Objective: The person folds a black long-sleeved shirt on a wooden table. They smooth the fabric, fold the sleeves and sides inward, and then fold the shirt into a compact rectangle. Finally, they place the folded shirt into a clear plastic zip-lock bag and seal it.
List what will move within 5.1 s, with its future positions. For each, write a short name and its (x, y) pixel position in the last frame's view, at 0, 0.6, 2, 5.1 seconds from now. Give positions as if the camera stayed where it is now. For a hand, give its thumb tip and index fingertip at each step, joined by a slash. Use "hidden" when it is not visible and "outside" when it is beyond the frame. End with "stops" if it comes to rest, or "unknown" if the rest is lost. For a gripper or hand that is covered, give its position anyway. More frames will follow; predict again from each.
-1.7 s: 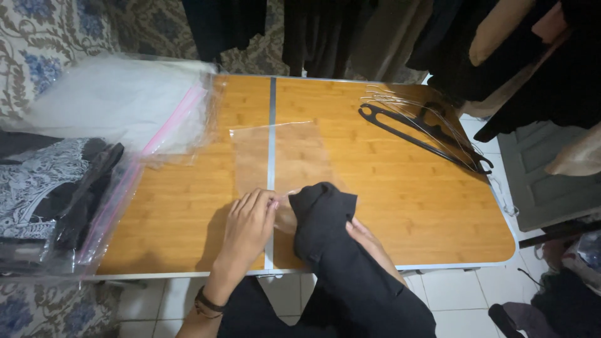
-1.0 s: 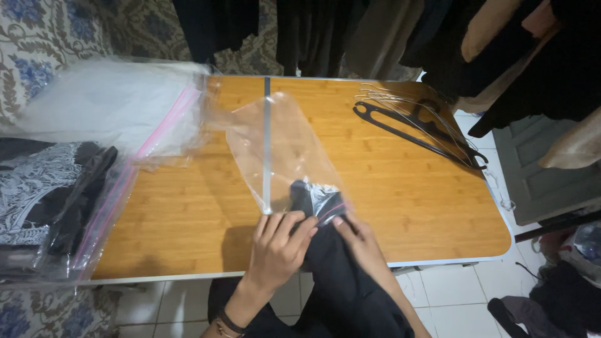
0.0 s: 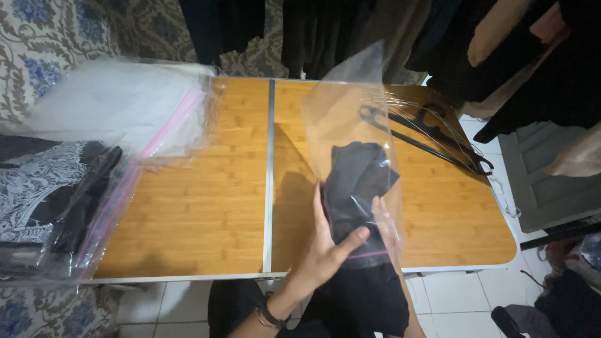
folded black shirt: (362, 223) (385, 204) (315, 215) hidden
clear plastic zip-lock bag: (355, 164) (386, 205) (324, 220) (380, 196)
left hand: (361, 228)/(318, 181) (391, 282)/(341, 215) (286, 228)/(314, 212) (345, 254)/(332, 257)
right hand: (369, 258)/(374, 239) (371, 270)/(384, 249) (321, 196)/(327, 160) unknown

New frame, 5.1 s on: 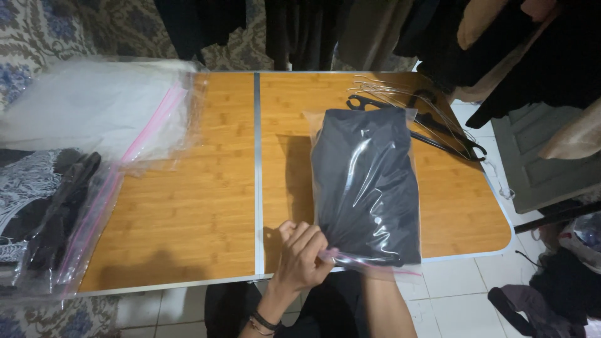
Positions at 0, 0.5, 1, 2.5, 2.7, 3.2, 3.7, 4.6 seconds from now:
folded black shirt: hidden hidden hidden (305, 197) (303, 196) (310, 200) (308, 202) (294, 203)
clear plastic zip-lock bag: (366, 190) (377, 186) hidden (310, 202) (307, 202) (312, 205) (309, 208) (296, 210)
left hand: (333, 251)/(320, 254) (313, 266)/(319, 256) (315, 265)/(311, 239) (254, 212)/(255, 200) (261, 177)/(258, 164) (252, 160)/(257, 162) (249, 158)/(246, 162) (243, 149)/(242, 152)

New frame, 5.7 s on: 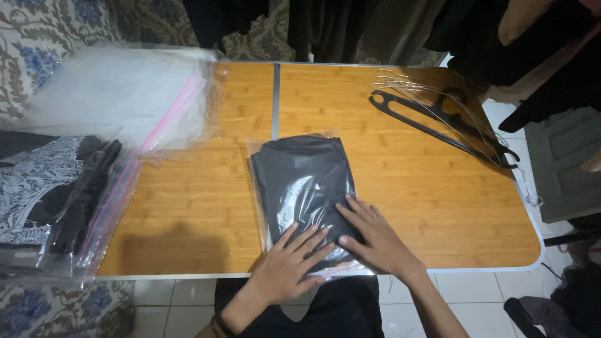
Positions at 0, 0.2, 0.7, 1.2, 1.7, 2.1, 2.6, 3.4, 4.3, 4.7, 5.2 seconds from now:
folded black shirt: (304, 199) (305, 201) (306, 183) (303, 182) (306, 183) (309, 184) (309, 187) (312, 197) (313, 189) (314, 169) (316, 162)
clear plastic zip-lock bag: (305, 203) (306, 205) (307, 187) (304, 186) (306, 188) (309, 188) (310, 192) (313, 203) (314, 195) (315, 174) (316, 167)
left hand: (325, 280)/(331, 241) (326, 281)/(335, 244) (319, 256)/(325, 221) (274, 248)/(263, 253) (271, 257)/(265, 268) (279, 256)/(282, 261) (278, 265)/(272, 276) (287, 280)/(285, 289) (299, 262)/(305, 271) (298, 226)/(302, 234) (300, 225)/(303, 230)
right hand: (339, 235)/(341, 203) (335, 207)/(343, 178) (364, 245)/(365, 220) (362, 227)/(375, 223) (295, 284)/(298, 287) (290, 260)/(284, 272) (288, 263)/(290, 275) (325, 266)/(327, 275) (317, 261)/(319, 274) (310, 227)/(313, 246) (312, 222)/(314, 236)

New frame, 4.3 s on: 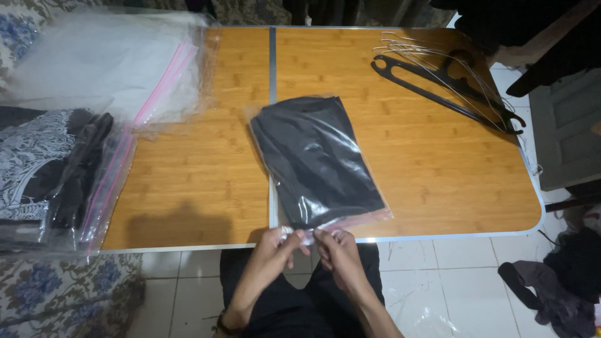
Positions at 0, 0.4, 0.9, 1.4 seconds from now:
folded black shirt: (315, 161) (316, 139) (317, 131) (318, 132)
clear plastic zip-lock bag: (316, 166) (317, 144) (318, 137) (319, 137)
left hand: (302, 233)/(307, 242) (300, 197)/(304, 205) (302, 197)/(305, 201) (296, 196)/(298, 205)
right hand: (319, 231)/(321, 244) (312, 198)/(315, 216) (314, 193)/(316, 207) (311, 193)/(312, 213)

